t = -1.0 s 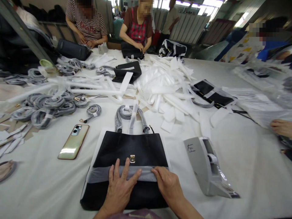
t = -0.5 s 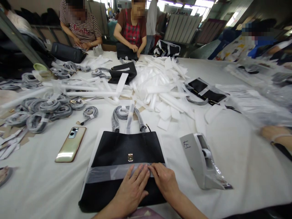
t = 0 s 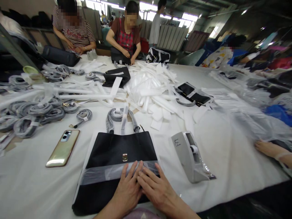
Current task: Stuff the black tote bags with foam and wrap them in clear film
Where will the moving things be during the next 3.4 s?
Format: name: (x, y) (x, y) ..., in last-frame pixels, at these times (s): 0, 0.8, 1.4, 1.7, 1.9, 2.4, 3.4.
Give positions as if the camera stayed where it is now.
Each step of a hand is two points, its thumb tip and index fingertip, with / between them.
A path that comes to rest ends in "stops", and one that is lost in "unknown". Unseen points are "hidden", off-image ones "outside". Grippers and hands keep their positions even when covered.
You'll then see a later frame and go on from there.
small piece of clear tape: hidden (208, 170) (224, 189) (216, 199) (216, 204) (154, 185) (144, 166)
left hand: (144, 187)/(147, 170) (146, 190)/(150, 175) (149, 193)/(150, 175) (148, 193)/(150, 175) (148, 192)/(150, 174) (146, 188)/(149, 172) (144, 186)/(148, 170)
right hand: (146, 186)/(140, 175) (213, 167)/(207, 172) (228, 191)/(225, 196) (220, 196)/(214, 201) (217, 201)/(219, 216) (156, 183)/(158, 194) (147, 165)/(152, 171)

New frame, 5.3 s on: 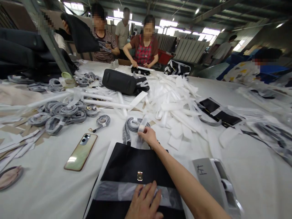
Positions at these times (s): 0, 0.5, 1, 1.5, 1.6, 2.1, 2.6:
short translucent film strip: (142, 129) (139, 171) (141, 177) stops
long clear film band: (137, 193) (137, 193) (137, 193) (138, 202) (139, 203) (139, 205) (136, 209)
left hand: (165, 212)/(161, 192) (140, 199)/(138, 194) (134, 216)/(131, 204) (138, 202)/(127, 212) (138, 204)/(129, 213) (138, 197)/(136, 204) (141, 199)/(145, 199)
right hand: (137, 134)/(138, 130) (142, 172)/(138, 171) (148, 183)/(137, 178) unknown

